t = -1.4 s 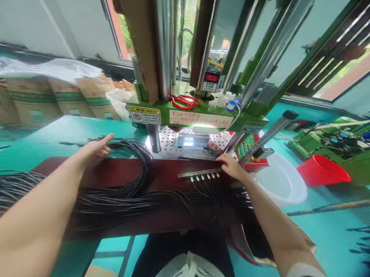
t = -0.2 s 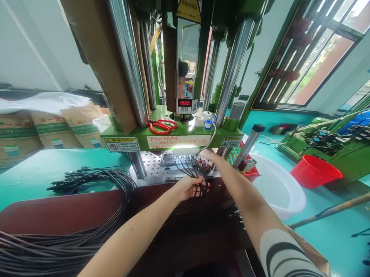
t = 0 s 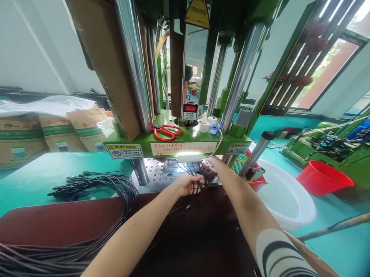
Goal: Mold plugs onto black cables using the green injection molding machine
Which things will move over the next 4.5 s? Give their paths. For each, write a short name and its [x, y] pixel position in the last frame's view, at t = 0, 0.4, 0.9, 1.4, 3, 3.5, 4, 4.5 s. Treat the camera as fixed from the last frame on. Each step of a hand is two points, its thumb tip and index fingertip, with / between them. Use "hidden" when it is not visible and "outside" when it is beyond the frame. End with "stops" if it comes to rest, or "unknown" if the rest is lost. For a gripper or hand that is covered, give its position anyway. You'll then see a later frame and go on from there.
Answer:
small bunch of black cables: [195, 180] [187, 183] [188, 187] [188, 186] [187, 185] [189, 187] [187, 188] [186, 189]
left hand: [201, 178]/[202, 178] [192, 170]/[194, 170] [180, 163]/[180, 166] [173, 166]/[172, 163] [178, 161]/[178, 162] [176, 165]/[178, 164] [186, 163]/[185, 162] [183, 163]/[185, 163]

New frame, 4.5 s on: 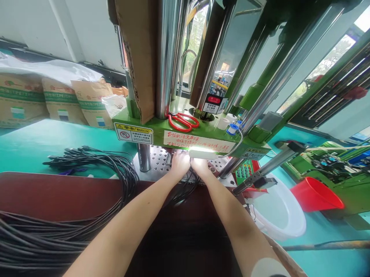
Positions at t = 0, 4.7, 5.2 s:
right hand: [193, 155]/[189, 155] [242, 268]/[242, 260] [241, 268]/[241, 259]

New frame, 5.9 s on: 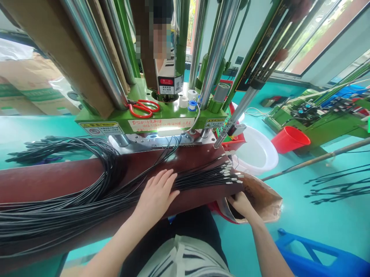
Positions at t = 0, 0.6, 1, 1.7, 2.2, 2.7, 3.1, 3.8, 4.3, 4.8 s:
small bunch of black cables: hidden hidden hidden [208, 162] [210, 163] [211, 164] [207, 160] [195, 198] [201, 204] [196, 203]
left hand: [176, 190]/[176, 176] [180, 171]/[177, 171] [179, 175]/[173, 178] [200, 162]/[195, 166] [202, 166]/[198, 166] [203, 169]/[199, 170] [199, 165]/[195, 168] [201, 204]/[201, 204] [209, 190]/[209, 197] [205, 184]/[206, 192]
right hand: [228, 194]/[226, 189] [225, 222]/[215, 203] [212, 181]/[207, 161] [222, 156]/[220, 159] [227, 159]/[224, 158] [236, 161]/[237, 166] [244, 158]/[248, 155] [186, 195]/[175, 193] [192, 179]/[183, 158] [181, 192]/[172, 170]

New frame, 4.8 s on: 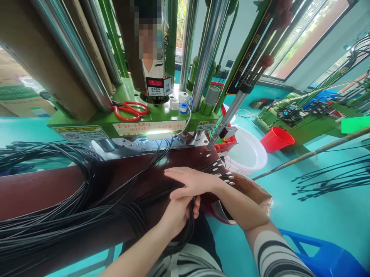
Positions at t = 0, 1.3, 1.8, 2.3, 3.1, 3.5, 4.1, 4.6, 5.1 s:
slotted metal jig bar: hidden [197, 164] [198, 165] [197, 160] [192, 164] stops
small bunch of black cables: [188, 209] [188, 190] [182, 187] [186, 190] [183, 193] stops
left hand: [197, 189]/[198, 197] [203, 187]/[199, 189] [193, 177]/[192, 182] [201, 182]/[194, 188] [194, 176]/[189, 182] [192, 179]/[188, 185] [186, 171]/[184, 178] [182, 170]/[183, 176] [183, 169]/[180, 179]
right hand: [171, 199]/[163, 176] [208, 175]/[198, 170] [206, 177]/[199, 170] [207, 179]/[201, 169] [204, 181]/[197, 172] [201, 185]/[195, 173] [205, 182]/[197, 173] stops

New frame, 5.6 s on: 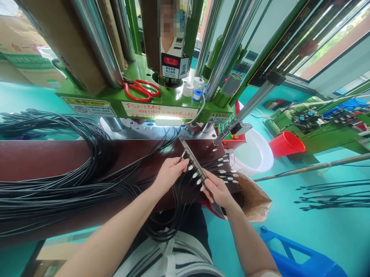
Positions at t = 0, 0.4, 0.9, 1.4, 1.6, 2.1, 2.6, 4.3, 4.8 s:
slotted metal jig bar: [194, 160] [197, 159] [191, 161] [187, 164] [188, 169] [174, 154] stops
small bunch of black cables: [184, 188] [184, 185] [182, 186] [181, 193] [187, 200] [181, 180] [181, 172] stops
left hand: [189, 160]/[184, 171] [173, 148]/[177, 153] [182, 158]/[177, 167] [180, 162]/[174, 171] [179, 172]/[171, 176] [154, 158]/[153, 158] [151, 141]/[148, 145] stops
right hand: [206, 178]/[198, 167] [207, 177]/[201, 167] [204, 179]/[197, 168] [202, 182]/[194, 170] [206, 182]/[195, 173] [190, 154]/[188, 153] [191, 143]/[187, 144] unknown

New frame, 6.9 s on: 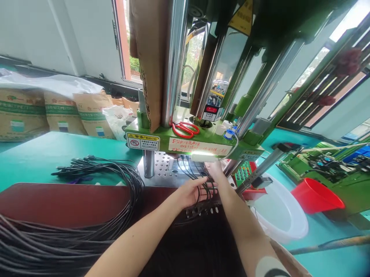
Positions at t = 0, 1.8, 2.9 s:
small bunch of black cables: [198, 183] [118, 176] hidden
small bunch of black cables: [205, 226] [206, 241] [206, 182]
left hand: [207, 179]/[211, 180] [111, 163]/[104, 176] [209, 181]/[207, 184]
right hand: [208, 151]/[205, 152] [227, 205]/[216, 200] unknown

